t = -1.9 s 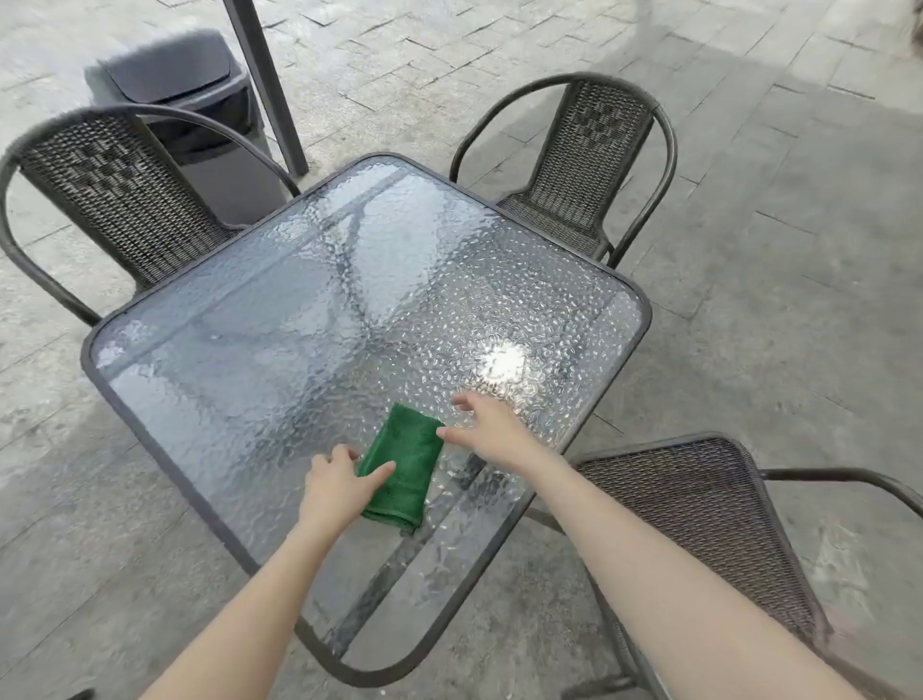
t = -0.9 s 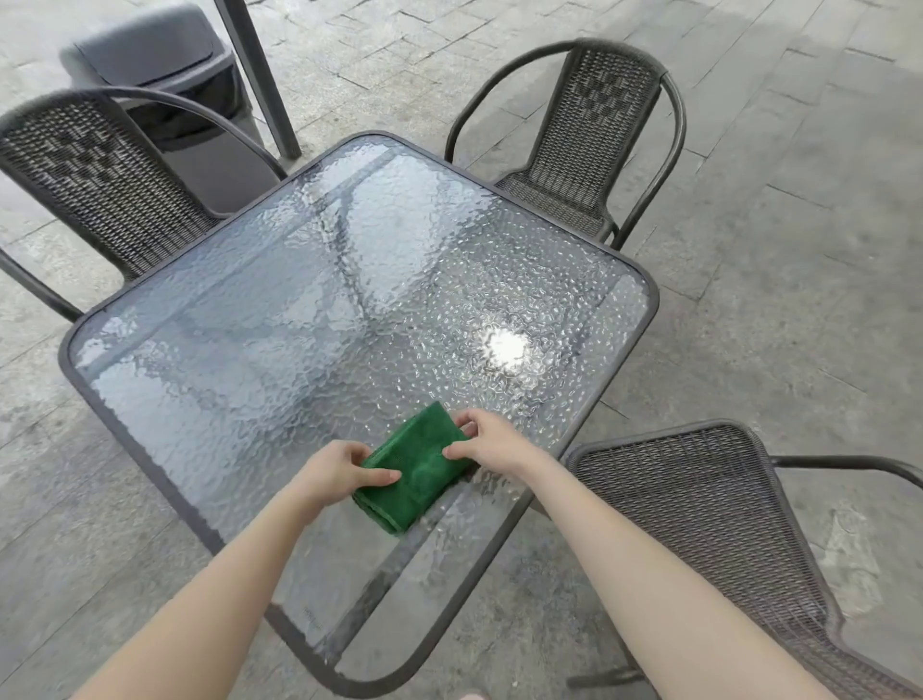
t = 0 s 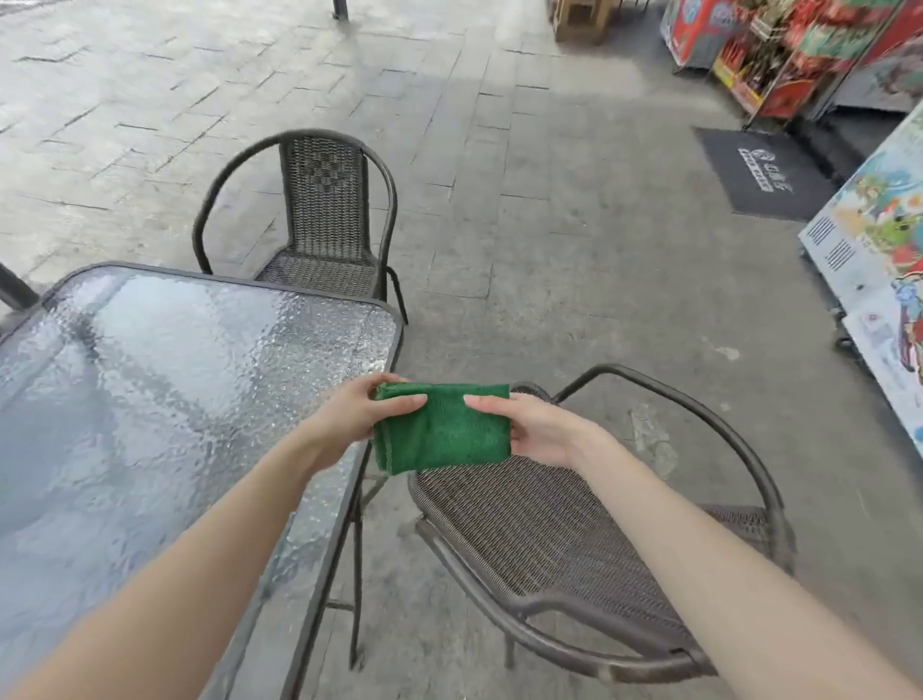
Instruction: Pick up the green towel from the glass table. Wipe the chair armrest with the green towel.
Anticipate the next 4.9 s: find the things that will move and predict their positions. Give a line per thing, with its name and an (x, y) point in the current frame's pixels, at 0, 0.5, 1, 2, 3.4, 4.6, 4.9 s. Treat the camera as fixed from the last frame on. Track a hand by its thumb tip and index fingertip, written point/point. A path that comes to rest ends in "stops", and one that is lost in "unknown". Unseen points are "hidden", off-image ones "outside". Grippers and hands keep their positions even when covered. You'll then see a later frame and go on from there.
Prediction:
green towel: (443, 427) (619, 468) (747, 517) (774, 623) (787, 533) (798, 568) (792, 598)
left hand: (425, 399)/(419, 391) (595, 423)/(590, 441) (735, 467)/(717, 480) (771, 589)/(734, 545) (791, 520)/(760, 502) (782, 544)/(780, 537) (775, 573)/(779, 573)
right hand: (464, 404)/(454, 408) (648, 443)/(621, 437) (781, 500)/(747, 485) (808, 630)/(826, 637) (807, 523)/(813, 511) (817, 568)/(810, 579) (809, 598)/(804, 611)

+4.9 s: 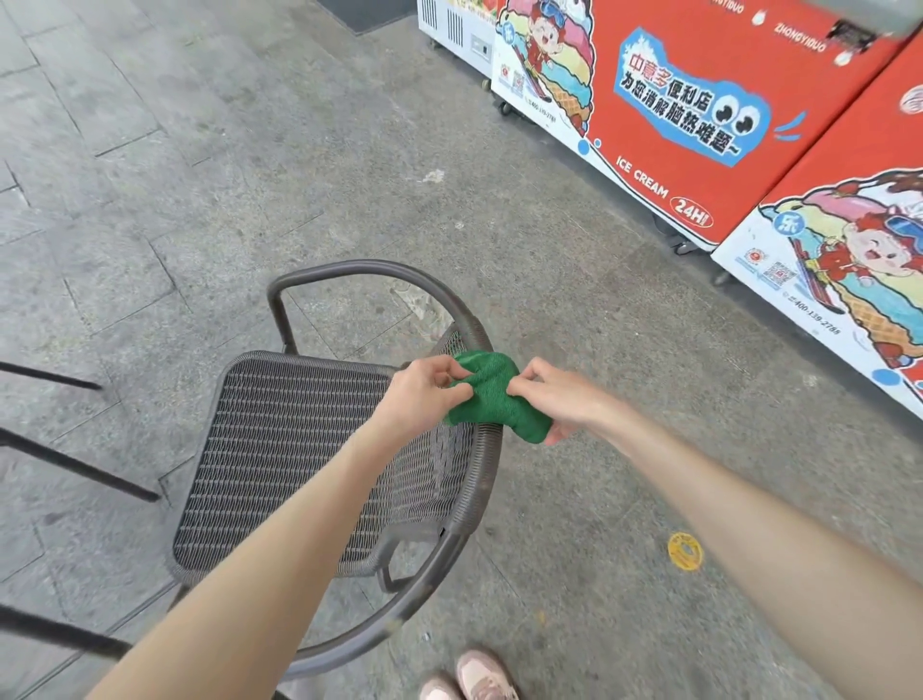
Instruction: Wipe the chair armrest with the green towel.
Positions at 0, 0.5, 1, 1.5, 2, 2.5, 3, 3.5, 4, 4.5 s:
green towel: (495, 394) (490, 445) (469, 507) (465, 510) (489, 426) (484, 326) (469, 296) (477, 322) (488, 399) (467, 485)
left hand: (469, 386)/(472, 383) (467, 438)/(469, 437) (444, 504)/(448, 498) (445, 506)/(445, 500) (472, 421)/(469, 418) (468, 325)/(462, 321) (452, 292)/(446, 274) (444, 327)/(455, 307) (453, 398)/(471, 375) (437, 473)/(457, 459)
right hand: (506, 382)/(515, 391) (495, 415)/(510, 439) (467, 489)/(490, 501) (470, 489)/(503, 505) (486, 402)/(522, 416) (491, 307)/(497, 303) (477, 285)/(478, 265) (496, 303)/(494, 302) (519, 398)/(516, 386) (484, 456)/(501, 481)

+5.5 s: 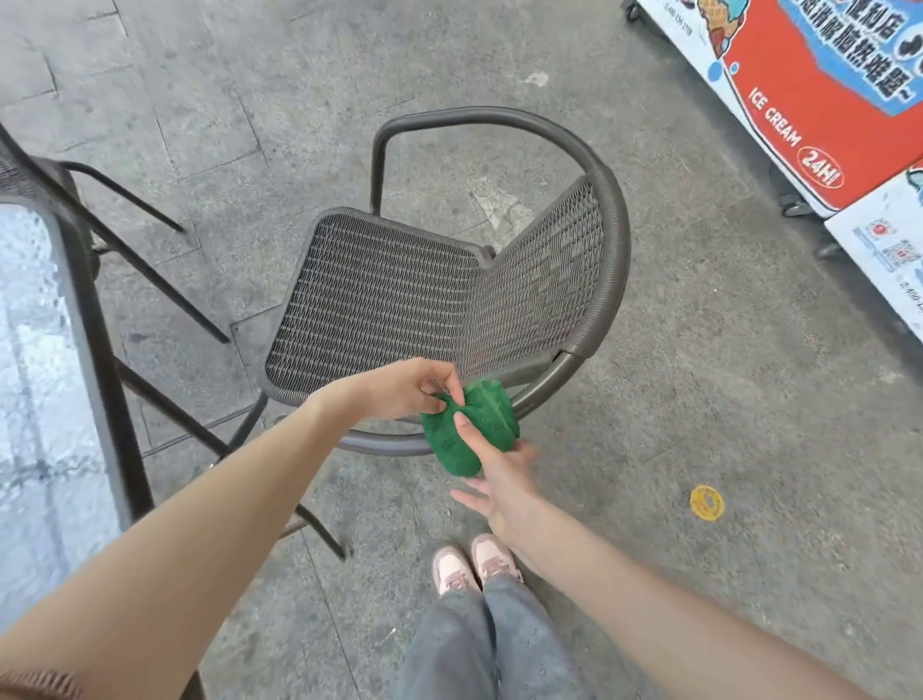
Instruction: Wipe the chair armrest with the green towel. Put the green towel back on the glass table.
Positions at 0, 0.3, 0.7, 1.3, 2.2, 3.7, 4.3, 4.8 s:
green towel: (472, 426) (469, 429) (558, 378) (597, 327) (469, 432) outside outside outside
left hand: (445, 407)/(463, 405) (446, 416)/(462, 410) (538, 359)/(547, 353) (591, 308)/(576, 309) (453, 414)/(454, 403) outside outside outside
right hand: (451, 418)/(487, 432) (442, 427)/(484, 430) (547, 368)/(578, 385) (643, 326)/(632, 332) (476, 460)/(486, 450) (67, 205)/(104, 210) outside outside

